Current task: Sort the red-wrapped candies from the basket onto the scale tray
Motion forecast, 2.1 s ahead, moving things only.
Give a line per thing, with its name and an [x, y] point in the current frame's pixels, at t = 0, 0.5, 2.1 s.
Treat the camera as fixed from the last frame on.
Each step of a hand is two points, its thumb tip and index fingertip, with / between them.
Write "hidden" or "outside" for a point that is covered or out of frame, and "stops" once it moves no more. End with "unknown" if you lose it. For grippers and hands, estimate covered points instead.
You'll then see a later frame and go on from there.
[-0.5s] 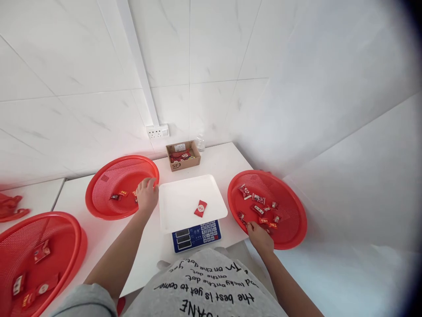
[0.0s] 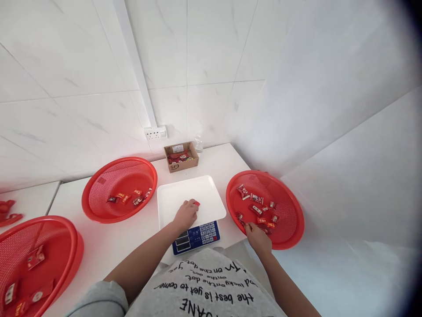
red square packet with round logo: [196, 204] [169, 203] hidden
left hand: [194, 213]/[198, 214] [169, 204]/[171, 200] [212, 271]/[220, 265]

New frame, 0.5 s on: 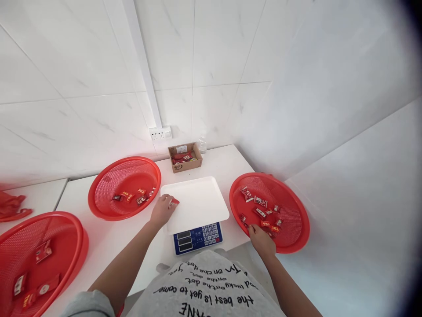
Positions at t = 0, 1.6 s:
left hand: [173, 204]/[174, 200] [214, 273]/[223, 267]

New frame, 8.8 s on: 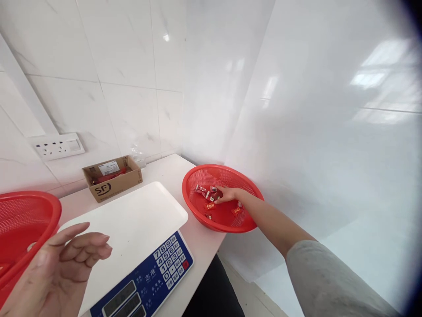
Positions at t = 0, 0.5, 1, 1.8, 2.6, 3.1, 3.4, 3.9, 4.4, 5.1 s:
dark red snack packet with gold characters: [212, 190] [209, 187] [148, 199] [153, 211] [151, 216] stops
red candy with white label: hidden hidden [132, 213] [80, 256] [76, 263] [76, 263] [76, 263] [109, 252] [131, 242] [131, 242]
red and white patterned candy: hidden hidden [138, 197] [82, 232] [118, 223] [118, 223] [118, 223] [118, 223] [119, 221] [129, 211]
orange-red candy with gold lettering: [210, 206] [190, 208] [153, 213] [124, 242] [128, 246] [162, 261] [176, 264] [203, 246] stops

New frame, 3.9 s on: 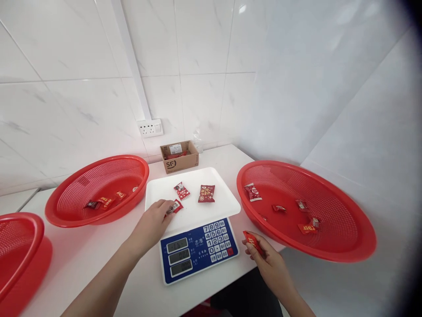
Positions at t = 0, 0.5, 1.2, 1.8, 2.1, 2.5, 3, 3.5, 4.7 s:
dark red snack packet with gold characters: [206, 194] [206, 194] [207, 195] [209, 192] [211, 203] [208, 220] [223, 231] [210, 200] [195, 199]
red candy with white label: [174, 208] [187, 206] stops
red and white patterned candy: [181, 190] [181, 189] [189, 184] [196, 179] [191, 188] stops
orange-red candy with gold lettering: [253, 241] [251, 239] [250, 238] [250, 240] [249, 241] [259, 251] [251, 232] [232, 199] hidden
left hand: [172, 211]/[176, 206] [205, 201]/[201, 182] [213, 198]/[214, 183] [210, 181]/[201, 183] [209, 197]/[199, 198] [202, 210]/[195, 213] [218, 221]/[211, 225] [184, 197]/[183, 198] [162, 203]/[163, 197]
right hand: [248, 243]/[244, 234] [247, 240]/[243, 233] [246, 239]/[240, 232] [246, 241]/[240, 234] [246, 244]/[241, 236] [247, 248]/[254, 254] [235, 225]/[231, 227] [218, 194]/[219, 202] [191, 191]/[185, 186]

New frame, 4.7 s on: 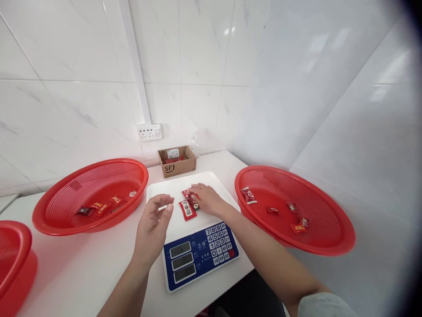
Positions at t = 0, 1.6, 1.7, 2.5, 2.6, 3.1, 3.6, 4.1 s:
dark red snack packet with gold characters: [196, 203] [207, 200] stops
left hand: [171, 204]/[170, 199] [179, 211]/[180, 203] [179, 211]/[180, 203] [180, 210]/[182, 207] [180, 210]/[182, 207] [179, 210]/[181, 204] [181, 210]/[182, 206] [183, 212]/[183, 212]
right hand: [193, 194]/[187, 189] [274, 206]/[270, 197] [267, 208]/[262, 199] [267, 226]/[250, 214] unknown

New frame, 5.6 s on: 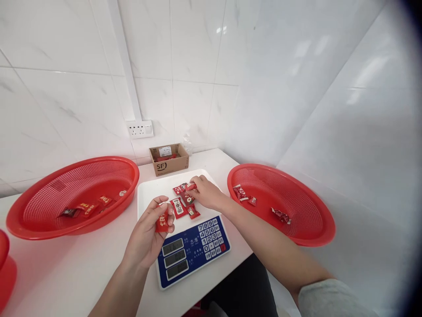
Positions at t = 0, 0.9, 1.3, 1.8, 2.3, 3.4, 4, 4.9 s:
dark red snack packet with gold characters: [191, 205] [188, 208] [189, 207] [190, 206] [191, 208] [201, 198] [201, 198] [199, 203]
red candy with white label: [178, 207] [178, 207] [178, 207] [178, 207] [178, 207] [178, 207] [188, 208] [188, 214]
red and white patterned candy: [181, 188] [181, 188] [181, 188] [181, 188] [181, 188] [181, 188] [181, 188] [190, 195]
orange-red candy with gold lettering: [162, 221] [154, 221] [152, 222] [153, 221] [155, 221] [214, 245] [236, 237] [235, 240]
small red candy: [191, 188] hidden hidden hidden hidden [193, 211] [197, 214] hidden
left hand: [169, 204]/[167, 200] [160, 203]/[159, 199] [159, 203]/[158, 200] [160, 201]/[159, 199] [162, 203]/[161, 199] [205, 237]/[209, 219] [199, 213]/[198, 192] [203, 198]/[205, 188]
right hand: [188, 190]/[189, 186] [181, 212]/[176, 198] [184, 209]/[178, 197] [181, 204]/[181, 193] [176, 198]/[175, 188] [221, 236]/[223, 248] [242, 230]/[242, 242] [243, 233]/[242, 245]

